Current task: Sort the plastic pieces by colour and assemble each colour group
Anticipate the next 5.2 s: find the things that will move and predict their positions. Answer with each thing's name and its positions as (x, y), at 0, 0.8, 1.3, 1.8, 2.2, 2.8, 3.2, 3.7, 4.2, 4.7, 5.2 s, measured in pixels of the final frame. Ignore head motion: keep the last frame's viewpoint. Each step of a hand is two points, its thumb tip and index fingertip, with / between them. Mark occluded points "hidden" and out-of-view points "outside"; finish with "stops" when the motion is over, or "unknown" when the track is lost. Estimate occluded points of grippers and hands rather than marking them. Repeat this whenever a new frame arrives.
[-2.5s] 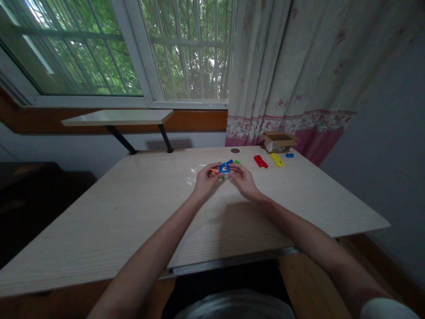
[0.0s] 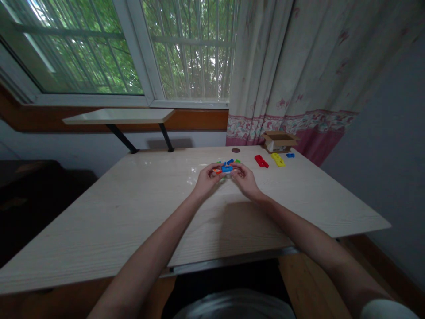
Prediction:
blue plastic piece with square hole: (227, 169) (228, 168) (227, 168) (227, 167) (227, 166) (227, 168) (227, 169) (226, 172) (227, 172) (241, 163) (236, 160)
left hand: (226, 174)/(224, 166) (226, 173)/(224, 167) (225, 172)/(224, 167) (225, 170)/(223, 167) (225, 170)/(223, 167) (225, 173)/(223, 165) (225, 173)/(223, 167) (225, 172)/(224, 168) (224, 170)/(223, 168) (220, 166)/(219, 167) (218, 165)/(218, 167)
right hand: (230, 172)/(229, 165) (230, 172)/(230, 165) (231, 172)/(229, 165) (231, 171)/(229, 165) (230, 173)/(230, 164) (230, 172)/(229, 165) (231, 173)/(230, 166) (227, 179)/(226, 165) (226, 178)/(228, 168) (245, 162)/(235, 166) (237, 163)/(236, 161)

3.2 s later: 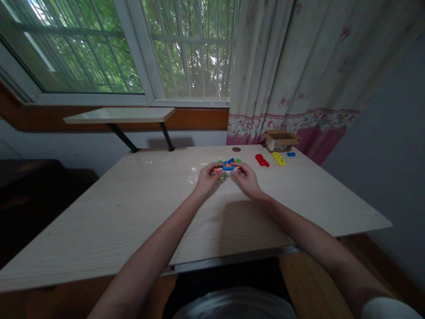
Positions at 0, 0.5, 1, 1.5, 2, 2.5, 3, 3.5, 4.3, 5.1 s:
blue plastic piece with square hole: (228, 167) (228, 171) (228, 171) (242, 162) (236, 159) (290, 156) (298, 161) (294, 159) stops
left hand: (226, 172)/(224, 166) (226, 171)/(225, 167) (225, 168)/(224, 167) (221, 165)/(220, 166) (219, 164)/(218, 166) (216, 165)/(215, 168) stops
right hand: (232, 172)/(230, 165) (227, 178)/(227, 164) (227, 177)/(229, 167) (246, 161)/(236, 165) (238, 162)/(237, 160) (286, 154)/(291, 157) (294, 163)/(301, 159) (291, 161)/(294, 158) (287, 160)/(293, 155) (281, 152)/(281, 150)

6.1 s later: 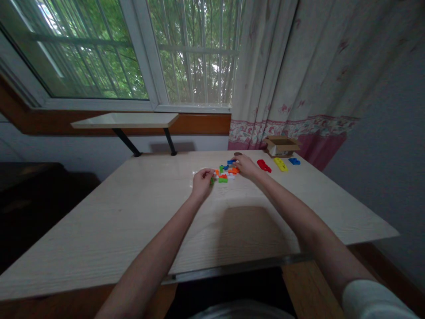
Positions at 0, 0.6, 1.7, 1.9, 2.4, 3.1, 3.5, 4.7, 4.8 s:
long blue plastic piece: (231, 162) (237, 175) (232, 175) (233, 175) (234, 175) (241, 173) (241, 178) (234, 175) (234, 176)
left hand: (215, 171)/(215, 172) (228, 180)/(228, 173) (229, 176)/(226, 175) (230, 177)/(227, 176) (230, 178)/(228, 175) (229, 176)/(227, 174) (229, 175)/(226, 174) (231, 180)/(228, 176) (230, 180)/(229, 175)
right hand: (234, 164)/(230, 162) (241, 174)/(237, 176) (234, 180)/(233, 174) (236, 178)/(235, 171) (237, 176)/(235, 171) (240, 176)/(239, 172) (240, 178)/(238, 172) (235, 179)/(233, 172) (234, 180)/(233, 173)

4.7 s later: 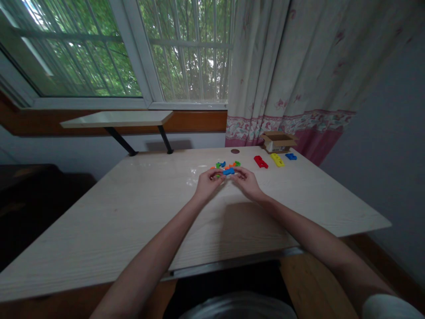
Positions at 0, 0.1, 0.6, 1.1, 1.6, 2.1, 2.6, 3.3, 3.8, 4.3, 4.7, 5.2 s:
long blue plastic piece: (228, 172) (228, 172) (229, 173) (228, 174) (228, 177) (227, 175) (227, 173) (229, 172) (228, 176) (282, 159) (298, 165) (296, 163)
left hand: (226, 177)/(224, 173) (226, 177)/(225, 172) (225, 175)/(224, 170) (227, 179)/(224, 174) (228, 181)/(226, 175) (227, 179)/(223, 174) (228, 177)/(223, 171) (227, 174)/(223, 175) (227, 178)/(225, 176) (218, 174)/(218, 173) stops
right hand: (230, 176)/(229, 169) (230, 177)/(229, 170) (230, 177)/(230, 170) (229, 177)/(229, 172) (228, 181)/(228, 175) (231, 176)/(229, 172) (232, 175)/(228, 170) (233, 177)/(231, 166) (232, 178)/(229, 173) (284, 159)/(281, 157) (301, 166)/(298, 162) (296, 166)/(295, 162)

